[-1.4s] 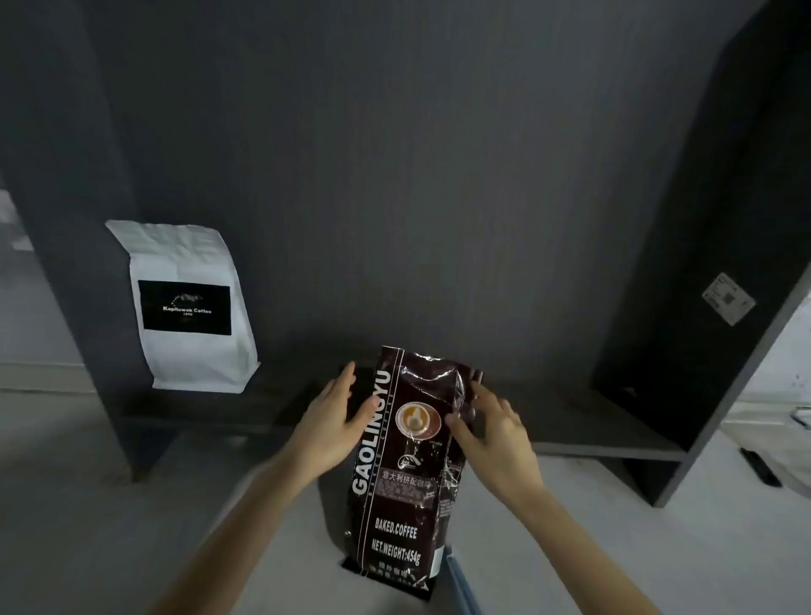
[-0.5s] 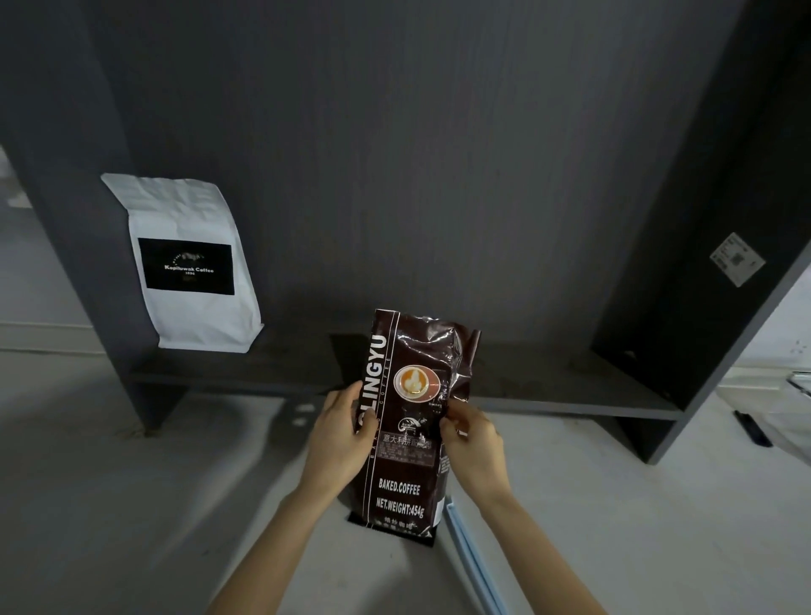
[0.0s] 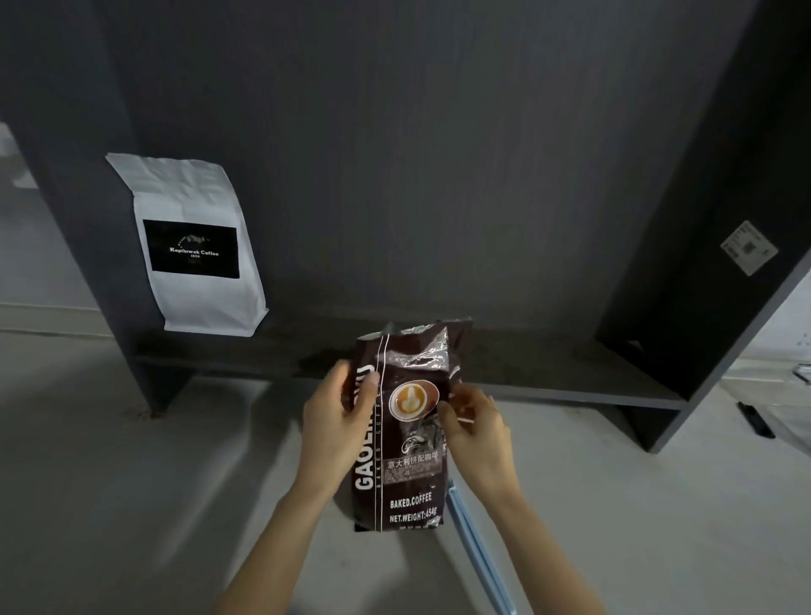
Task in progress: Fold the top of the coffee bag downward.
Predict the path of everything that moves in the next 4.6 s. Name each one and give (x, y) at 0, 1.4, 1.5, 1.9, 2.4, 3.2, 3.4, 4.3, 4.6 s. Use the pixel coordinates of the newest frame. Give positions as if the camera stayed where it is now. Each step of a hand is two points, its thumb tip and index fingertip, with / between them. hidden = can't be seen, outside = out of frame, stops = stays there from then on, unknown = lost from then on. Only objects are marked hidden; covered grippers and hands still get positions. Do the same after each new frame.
dark brown coffee bag: (405, 431) (413, 439) (414, 439) (414, 438) (420, 435) (421, 448) (421, 449) (412, 471) (411, 471)
left hand: (372, 375)/(374, 383) (379, 371)/(380, 378) (381, 371)/(381, 380) (384, 371)/(382, 386) (379, 380)/(386, 364) (378, 389)/(375, 364) (381, 380)/(386, 374) (357, 419)/(383, 404) (372, 409)/(386, 403)
right hand: (440, 402)/(443, 388) (467, 342)/(467, 354) (468, 343)/(469, 357) (459, 370)/(484, 328) (463, 390)/(477, 377) (471, 390)/(467, 382) (479, 371)/(477, 368) (473, 412)/(458, 408) (466, 415)/(458, 412)

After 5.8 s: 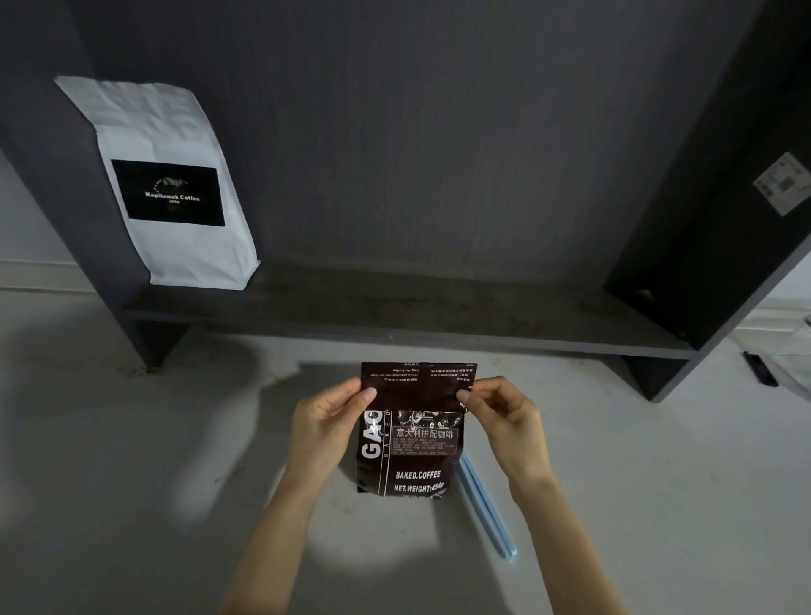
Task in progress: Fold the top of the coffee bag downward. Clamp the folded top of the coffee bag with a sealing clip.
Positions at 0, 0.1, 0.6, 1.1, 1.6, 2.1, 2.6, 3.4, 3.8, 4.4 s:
light blue sealing clip: (485, 503) (485, 503) (485, 503) (486, 503) (480, 463) (510, 365) (461, 374) (438, 383) (441, 385) (445, 390)
left hand: (374, 390)/(375, 371) (373, 390)/(375, 371) (379, 391)/(381, 364) (380, 395)/(384, 368) (379, 394)/(385, 369) (383, 373)/(387, 356) (402, 366)/(412, 365) (390, 354)/(417, 352) (395, 350)/(422, 359) (376, 344)/(403, 353)
right hand: (458, 395)/(463, 397) (457, 395)/(463, 394) (467, 391)/(461, 383) (468, 473)/(470, 454) (483, 468)/(477, 448) (513, 381)/(506, 358) (471, 383)/(452, 355) (442, 387)/(436, 370) (453, 388)/(446, 373) (449, 398)/(451, 372)

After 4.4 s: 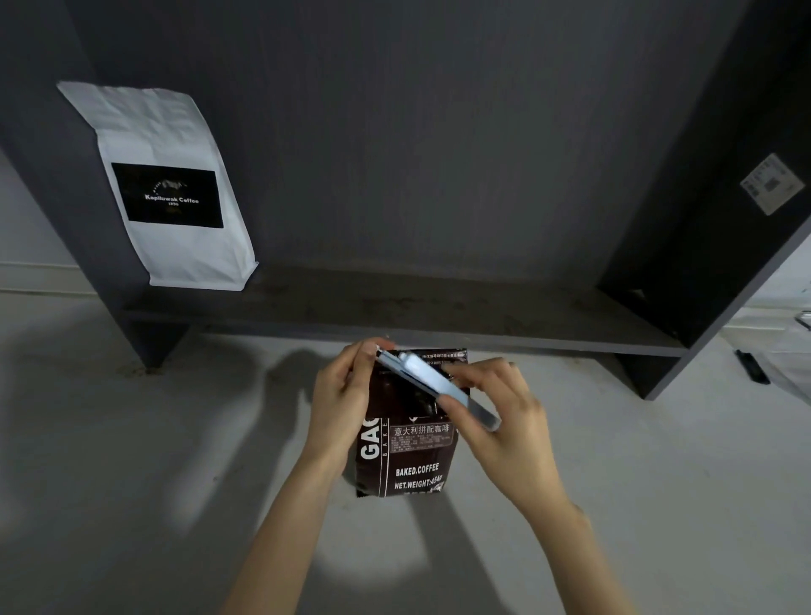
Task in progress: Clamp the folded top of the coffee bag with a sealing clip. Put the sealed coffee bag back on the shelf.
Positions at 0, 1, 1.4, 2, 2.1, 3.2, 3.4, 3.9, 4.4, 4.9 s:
light blue sealing clip: (438, 385) (442, 388) (461, 350) (404, 377) (403, 377) (406, 378) (407, 378) (407, 380) (409, 378) (399, 357)
left hand: (371, 342)/(398, 351) (379, 379)/(371, 336) (379, 397)/(383, 367) (378, 403)/(382, 384) (378, 402)/(381, 385) (367, 389)/(366, 354) (366, 387)/(367, 355) (367, 387)/(371, 363) (367, 383)/(371, 362) (379, 415)/(366, 368)
right hand: (442, 394)/(444, 369) (514, 398)/(499, 393) (522, 370)/(515, 366) (458, 374)/(456, 355) (459, 374)/(455, 357) (462, 376)/(461, 368) (464, 377)/(461, 370) (464, 378)/(462, 371) (464, 378)/(463, 368) (454, 406)/(459, 376)

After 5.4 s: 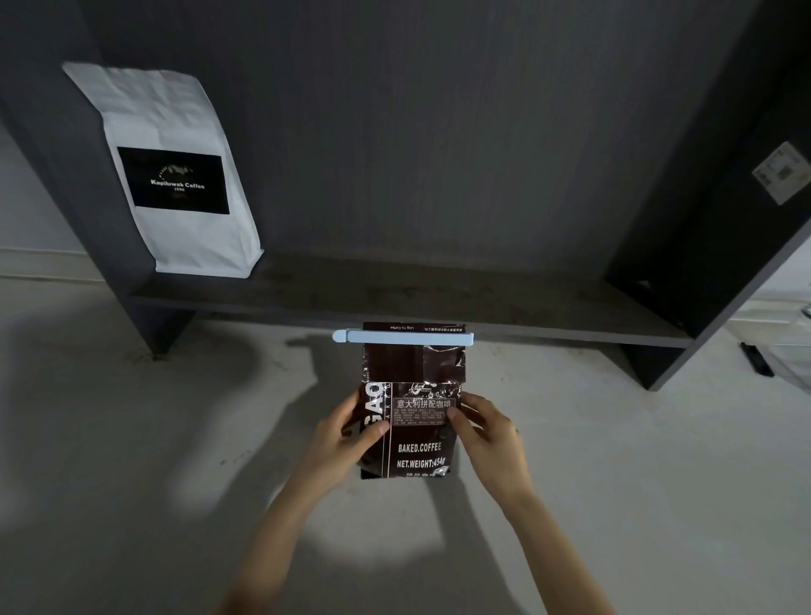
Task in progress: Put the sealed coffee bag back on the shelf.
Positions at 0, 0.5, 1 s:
dark brown coffee bag: (411, 401) (399, 356) (334, 231)
light blue sealing clip: (404, 337) (396, 286) (321, 156)
left hand: (385, 424)/(381, 382) (368, 374)/(374, 340) (297, 245)/(295, 221)
right hand: (450, 410)/(447, 393) (441, 366)/(435, 350) (378, 243)/(376, 230)

